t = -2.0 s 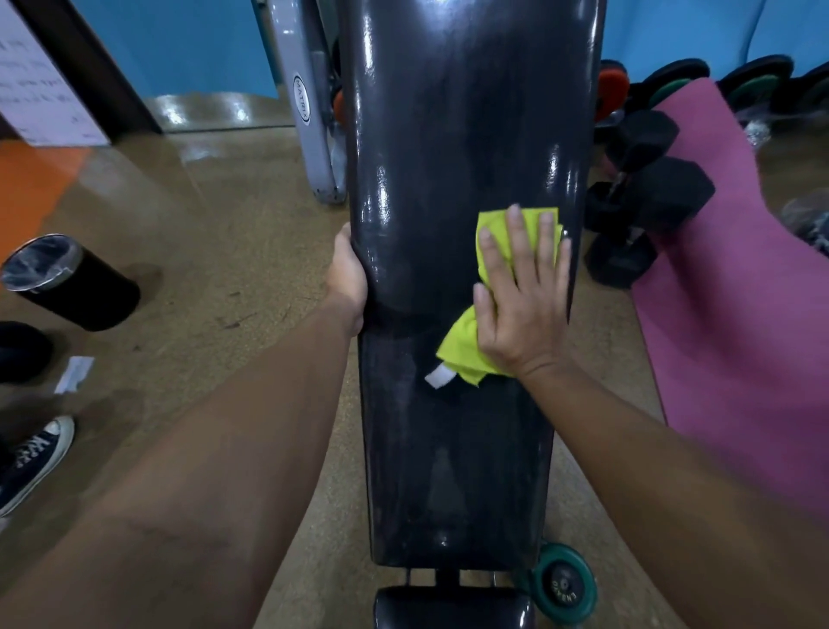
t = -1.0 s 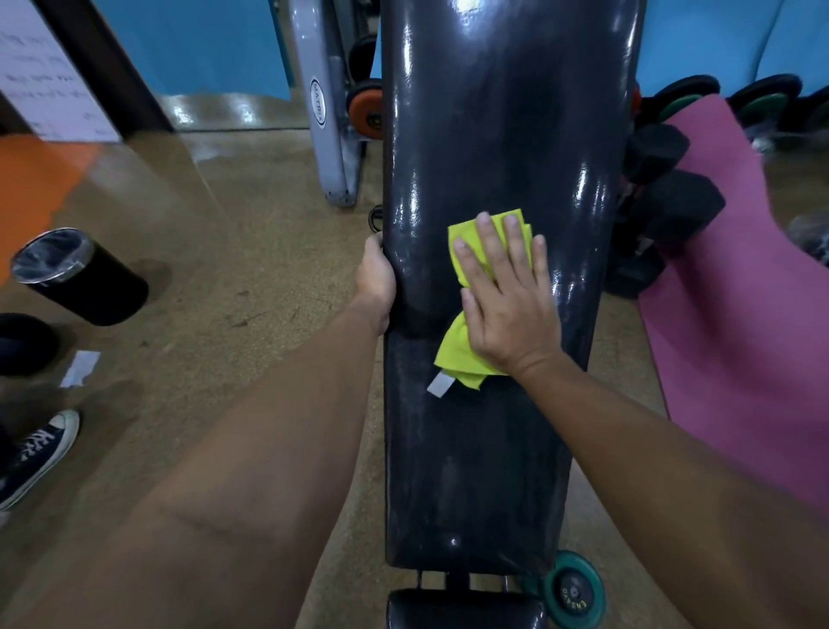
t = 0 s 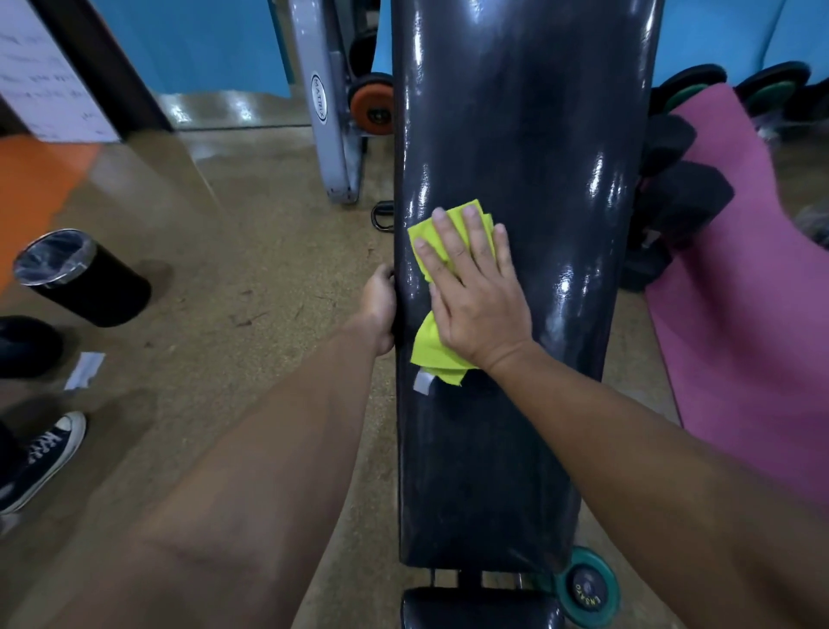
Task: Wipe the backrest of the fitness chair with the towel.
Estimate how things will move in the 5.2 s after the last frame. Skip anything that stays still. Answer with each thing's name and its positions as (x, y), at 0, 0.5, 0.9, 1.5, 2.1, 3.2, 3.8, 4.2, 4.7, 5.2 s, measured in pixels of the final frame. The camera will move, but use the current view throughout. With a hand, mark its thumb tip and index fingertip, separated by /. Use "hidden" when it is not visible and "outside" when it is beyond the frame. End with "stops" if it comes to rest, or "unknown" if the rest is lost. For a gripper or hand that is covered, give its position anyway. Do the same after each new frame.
yellow-green towel: (449, 288) (438, 299) (457, 319) (530, 300) (527, 342) (566, 344) (545, 355) (543, 356) (569, 367) (566, 359)
left hand: (398, 267)/(434, 276) (397, 272)/(435, 282) (401, 275)/(436, 286) (397, 274)/(437, 282) (395, 272)/(434, 282) (393, 275)/(431, 283) (392, 272)/(432, 280) (394, 275)/(434, 282) (392, 278)/(433, 285) (394, 311)/(441, 320)
right hand: (439, 274)/(429, 230) (426, 283)/(416, 243) (449, 307)/(436, 267) (515, 285)/(527, 233) (515, 334)/(511, 284) (554, 329)/(563, 277) (530, 339)/(544, 288) (526, 337)/(530, 289) (553, 347)/(560, 301) (560, 342)/(568, 294)

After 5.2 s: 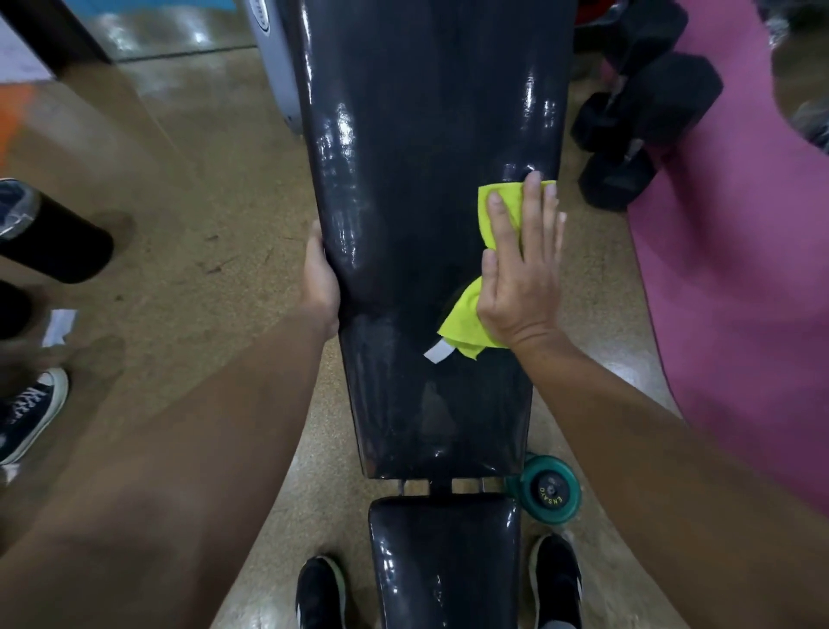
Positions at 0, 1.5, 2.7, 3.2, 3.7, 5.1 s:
yellow-green towel: (503, 262) (500, 277) (487, 297) (445, 304) (424, 315) (374, 339)
left hand: (319, 223)/(374, 232) (322, 242)/(377, 251) (321, 246)/(375, 255) (327, 262)/(376, 269) (328, 266)/(380, 273) (336, 305)/(384, 311)
right hand: (497, 244)/(502, 189) (484, 261)/(496, 210) (457, 282)/(492, 231) (424, 284)/(440, 237) (406, 297)/(418, 252) (366, 327)/(353, 289)

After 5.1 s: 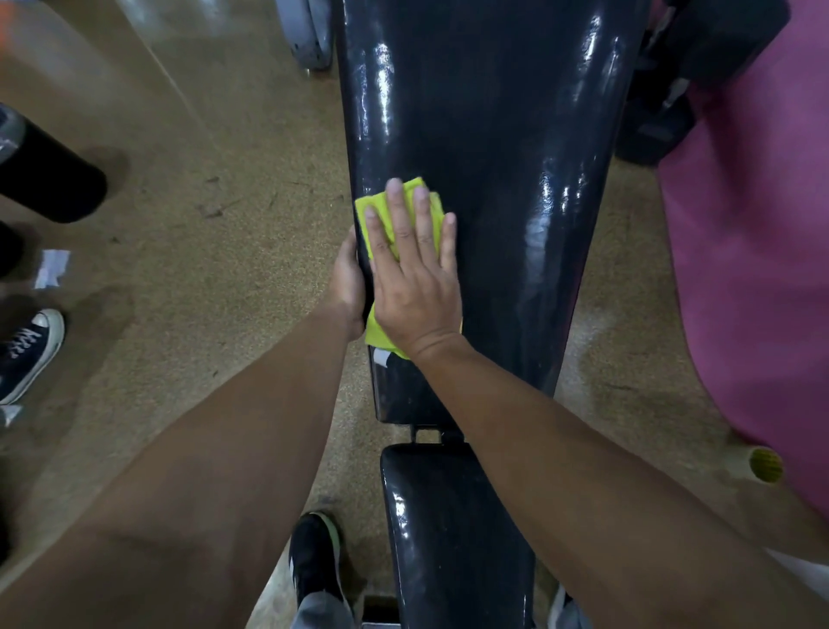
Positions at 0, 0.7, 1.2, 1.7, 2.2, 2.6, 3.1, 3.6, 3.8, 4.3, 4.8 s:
yellow-green towel: (400, 262) (426, 266) (468, 282) (504, 298) (529, 297) (539, 297) (524, 308) (518, 332) (544, 323) (538, 332) (529, 328)
left hand: (355, 227)/(408, 237) (356, 235)/(407, 243) (358, 234)/(406, 246) (358, 237)/(409, 247) (355, 240)/(405, 247) (357, 243)/(408, 251) (360, 276)/(408, 285) (358, 281)/(407, 286) (359, 284)/(405, 288) stops
right hand: (391, 248)/(379, 201) (418, 248)/(419, 201) (452, 264)/(457, 218) (487, 281)/(499, 233) (506, 280)/(524, 233) (519, 279)/(538, 233) (509, 291)/(531, 248) (497, 317)/(513, 274) (535, 306)/(555, 261) (525, 315)/(544, 274) (509, 312)/(531, 270)

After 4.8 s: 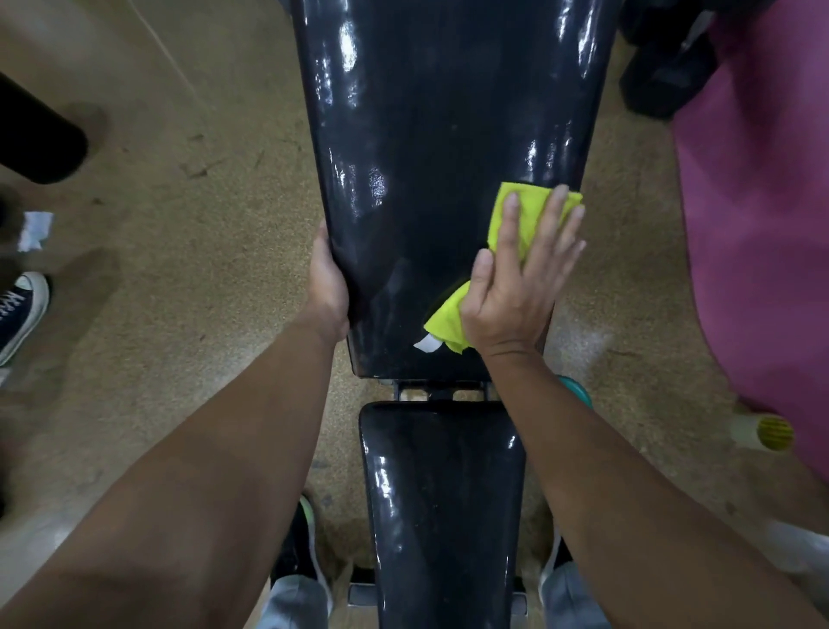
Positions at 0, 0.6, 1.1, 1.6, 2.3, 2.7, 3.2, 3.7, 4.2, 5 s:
yellow-green towel: (514, 262) (427, 285) (374, 302) (372, 312) (419, 303) (391, 329) (404, 325) (405, 350) (403, 350) (441, 363)
left hand: (324, 220)/(382, 228) (331, 233)/(384, 245) (331, 242)/(382, 261) (334, 244)/(381, 266) (335, 243)/(386, 254) (336, 241)/(381, 261) (336, 258)/(385, 273) (344, 304)/(387, 318) (346, 301)/(389, 318) (341, 300)/(386, 310)
right hand: (491, 243)/(517, 194) (411, 280)/(406, 235) (369, 297)/(346, 263) (359, 309)/(344, 273) (407, 293)/(401, 256) (380, 330)/(359, 299) (397, 323)/(375, 292) (398, 361)/(367, 334) (392, 362)/(364, 333) (444, 374)/(406, 357)

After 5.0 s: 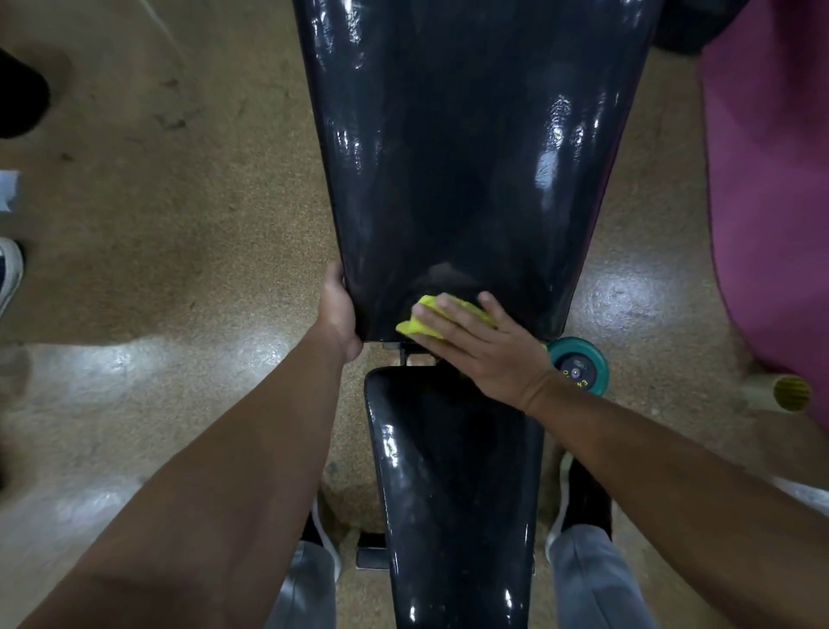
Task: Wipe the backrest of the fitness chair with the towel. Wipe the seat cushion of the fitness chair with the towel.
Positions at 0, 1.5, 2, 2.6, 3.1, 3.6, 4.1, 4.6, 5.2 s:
yellow-green towel: (456, 323) hidden hidden (435, 396) (453, 397) (454, 414) (493, 415) (520, 401) (498, 406)

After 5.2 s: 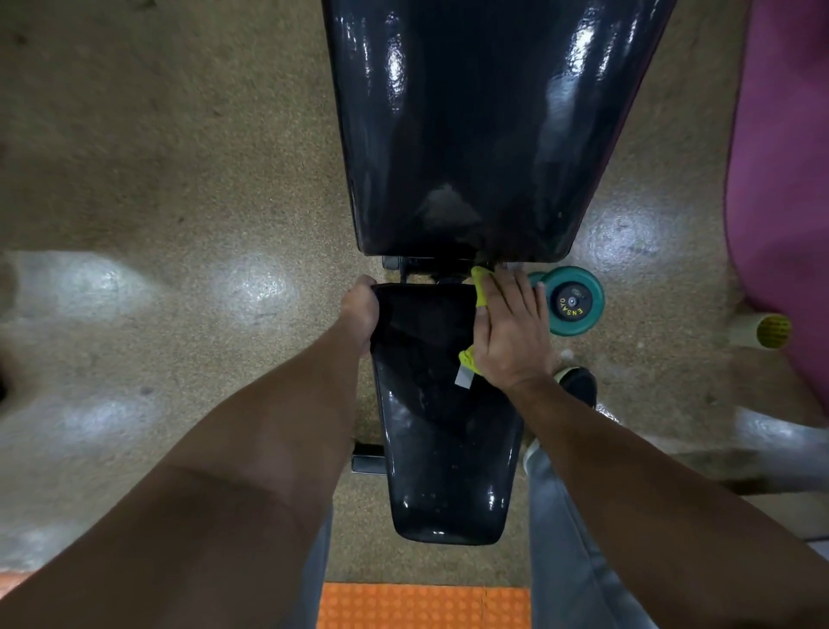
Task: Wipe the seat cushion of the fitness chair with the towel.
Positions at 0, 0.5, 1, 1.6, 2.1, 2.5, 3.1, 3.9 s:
yellow-green towel: (495, 324) (488, 326) (444, 325) (414, 367) (448, 360) (480, 353) (509, 355) (487, 431)
left hand: (372, 284)/(390, 297) (365, 279)/(402, 300) (354, 278)/(400, 295) (356, 276)/(401, 298) (371, 286)/(400, 310) (373, 294)/(403, 329) (373, 301)/(407, 322) (369, 303)/(394, 327)
right hand: (484, 307)/(488, 275) (485, 317)/(488, 289) (419, 314)/(430, 273) (384, 373)/(388, 318) (434, 362)/(441, 312) (464, 359)/(476, 310) (490, 359)/(506, 312) (467, 436)/(479, 383)

